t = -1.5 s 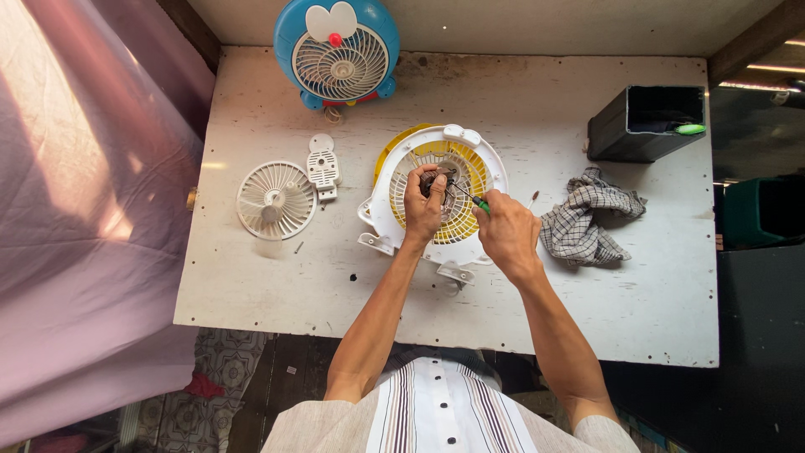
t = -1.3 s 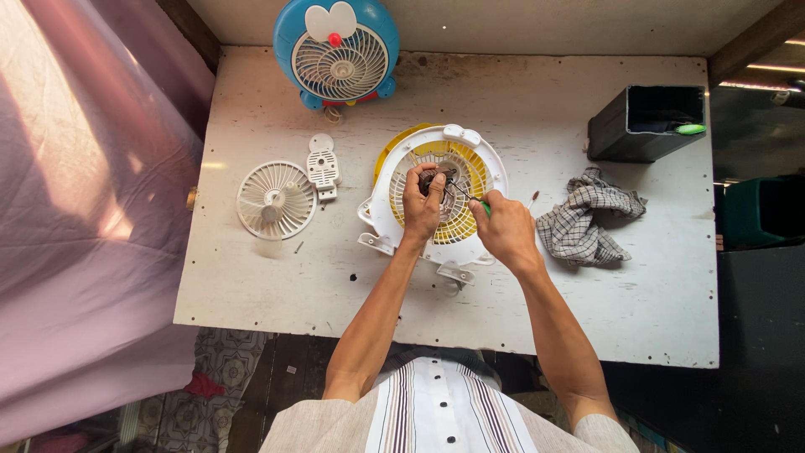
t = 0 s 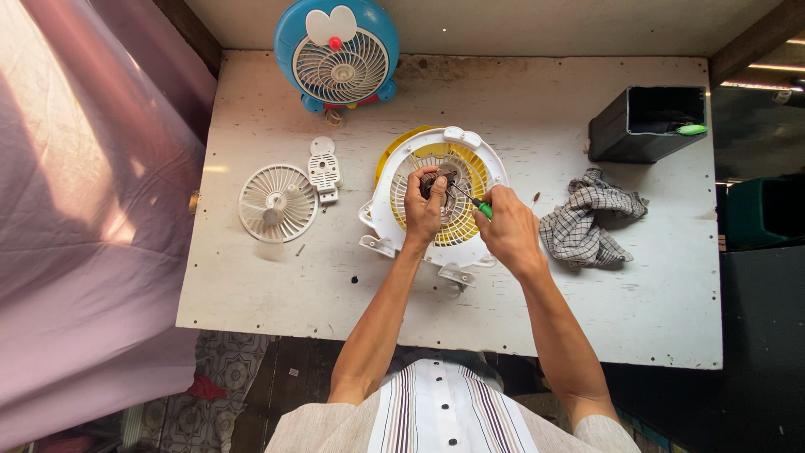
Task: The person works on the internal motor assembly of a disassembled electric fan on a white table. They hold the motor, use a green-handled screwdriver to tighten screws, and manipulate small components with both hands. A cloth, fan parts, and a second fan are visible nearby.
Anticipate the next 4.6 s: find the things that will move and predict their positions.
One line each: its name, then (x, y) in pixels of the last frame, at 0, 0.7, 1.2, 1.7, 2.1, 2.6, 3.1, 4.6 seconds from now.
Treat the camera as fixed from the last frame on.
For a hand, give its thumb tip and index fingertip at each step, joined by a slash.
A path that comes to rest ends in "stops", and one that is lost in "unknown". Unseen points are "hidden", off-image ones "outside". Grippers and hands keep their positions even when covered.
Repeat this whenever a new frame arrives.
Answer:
green-handled screwdriver: (481, 205) (476, 202) (477, 205) (478, 205) (479, 206) (478, 206) (472, 205) (429, 201)
dark metal fan motor: (434, 186) (433, 187) (432, 187) (432, 187) (431, 187) (429, 187) (429, 190) (418, 200)
left hand: (443, 178)/(437, 172) (444, 179)/(438, 172) (443, 179)/(437, 172) (442, 180)/(436, 172) (440, 178)/(436, 172) (441, 179)/(435, 172) (439, 183)/(435, 177) (414, 189)/(401, 170)
right hand: (471, 212)/(488, 202) (471, 210)/(485, 211) (470, 210)/(485, 206) (467, 211)/(484, 203) (466, 208)/(482, 199) (467, 209)/(481, 207) (466, 208)/(477, 207) (417, 193)/(419, 186)

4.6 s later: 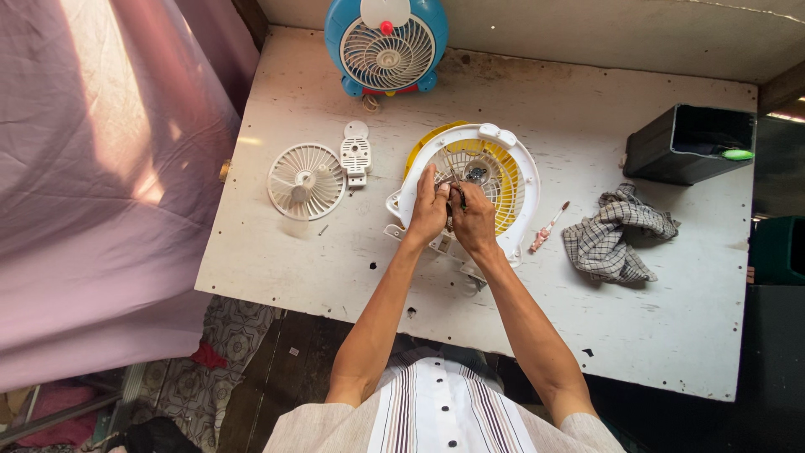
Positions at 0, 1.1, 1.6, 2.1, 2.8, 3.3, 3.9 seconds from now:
green-handled screwdriver: (460, 198) (356, 215) (323, 226) (311, 224) (419, 185) (484, 184) (469, 181)
dark metal fan motor: (450, 195) (389, 203) (389, 203) (389, 203) (389, 203) (446, 198) (450, 193)
left hand: (444, 184)/(432, 165) (311, 240)/(303, 233) (311, 237)/(303, 228) (312, 224)/(312, 227) (391, 196)/(384, 184) (433, 194)/(426, 174) (434, 192)/(440, 177)
right hand: (450, 188)/(452, 181) (357, 221)/(355, 208) (321, 231)/(320, 220) (307, 226)/(305, 218) (404, 182)/(409, 173) (471, 183)/(474, 180) (448, 181)/(454, 180)

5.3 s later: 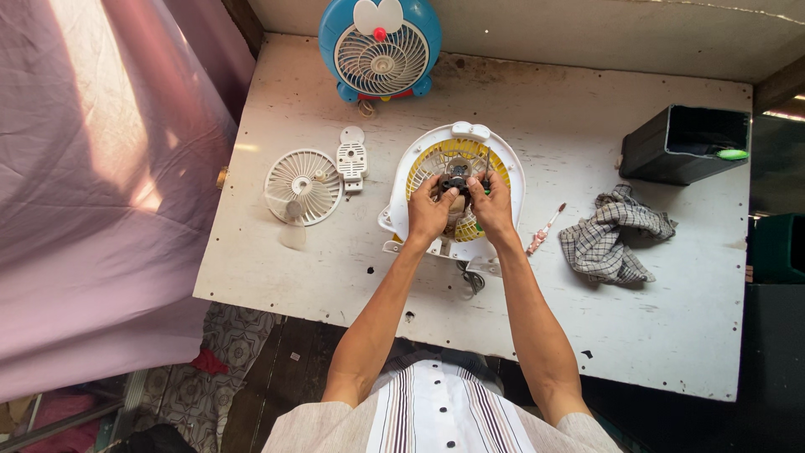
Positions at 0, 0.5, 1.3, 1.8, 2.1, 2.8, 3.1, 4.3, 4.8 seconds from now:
green-handled screwdriver: (487, 181) (500, 187) (472, 188) (473, 187) (478, 179) (469, 214) (469, 214) (480, 201) (483, 197)
right hand: (465, 171)/(469, 176) (477, 173)/(482, 169) (453, 178)/(462, 176) (456, 184)/(461, 175) (463, 194)/(478, 165) (463, 217)/(468, 202) (463, 218)/(469, 201) (470, 206)/(489, 197) (472, 200)/(493, 206)

